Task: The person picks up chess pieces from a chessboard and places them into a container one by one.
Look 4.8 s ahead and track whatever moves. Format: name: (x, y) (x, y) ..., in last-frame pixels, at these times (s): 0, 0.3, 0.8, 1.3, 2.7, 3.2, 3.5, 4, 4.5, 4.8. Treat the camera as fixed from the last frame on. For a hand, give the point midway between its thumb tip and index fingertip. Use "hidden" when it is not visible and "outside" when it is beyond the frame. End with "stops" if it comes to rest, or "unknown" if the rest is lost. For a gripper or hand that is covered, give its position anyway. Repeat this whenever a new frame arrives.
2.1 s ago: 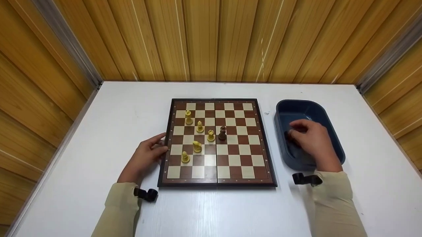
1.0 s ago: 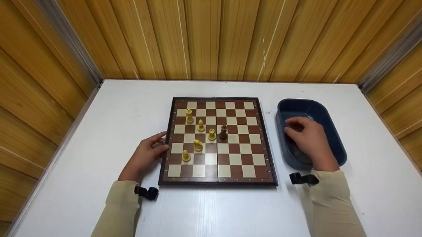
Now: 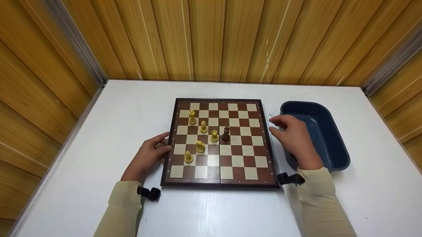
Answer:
dark brown chess king: (226, 134) (226, 134) (226, 134) (226, 134) (227, 133) (238, 127) (244, 125) (257, 120) (265, 118) (271, 118)
right hand: (274, 127) (262, 125) (245, 125) (237, 128) (231, 129) (241, 124) (247, 121) (261, 116) (270, 113) (276, 112)

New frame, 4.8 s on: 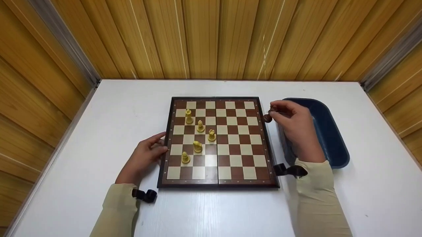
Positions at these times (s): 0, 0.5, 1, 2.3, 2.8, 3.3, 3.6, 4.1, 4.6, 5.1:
dark brown chess king: (269, 116) (278, 115) (285, 115) (291, 118) hidden hidden hidden (306, 121) stops
right hand: (274, 110) (283, 109) (291, 108) (297, 111) (295, 111) (289, 112) (284, 112) (274, 114) (265, 116) (258, 119)

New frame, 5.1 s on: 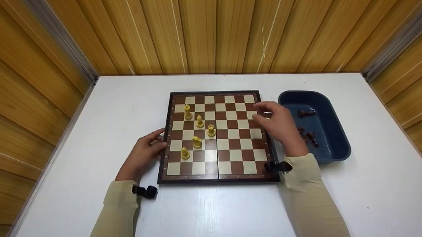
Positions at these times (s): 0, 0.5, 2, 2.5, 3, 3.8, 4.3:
right hand: (258, 113) (251, 115) (233, 124) (228, 125) (223, 127) (215, 128) (212, 131)

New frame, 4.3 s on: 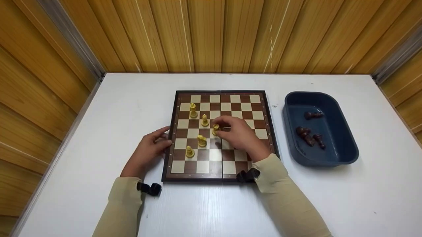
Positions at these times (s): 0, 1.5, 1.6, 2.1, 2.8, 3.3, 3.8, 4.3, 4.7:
yellow chess queen: (216, 130) (221, 128) (223, 127) (229, 123) (241, 118) (247, 116) (259, 112) (271, 108) (279, 106)
right hand: (217, 130) (222, 127) (224, 126) (231, 123) (242, 118) (250, 115) (262, 110) (273, 106) (281, 104)

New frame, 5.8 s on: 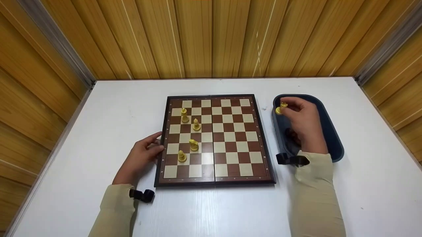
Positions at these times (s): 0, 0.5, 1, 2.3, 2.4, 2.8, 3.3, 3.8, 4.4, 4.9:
yellow chess queen: (281, 109) (284, 109) (284, 112) hidden hidden hidden hidden (300, 125) stops
right hand: (285, 105) (287, 107) (288, 109) (285, 110) (284, 110) (280, 110) (272, 111) (262, 114) (249, 117) (241, 121)

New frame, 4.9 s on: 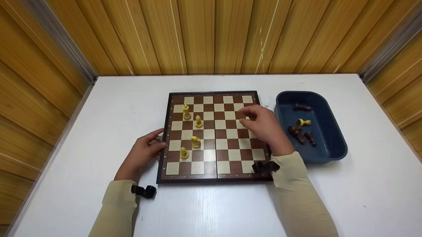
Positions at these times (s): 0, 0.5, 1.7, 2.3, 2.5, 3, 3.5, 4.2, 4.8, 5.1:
right hand: (244, 118) (237, 121) (221, 128) (213, 132) (210, 133) (204, 136) (199, 140) stops

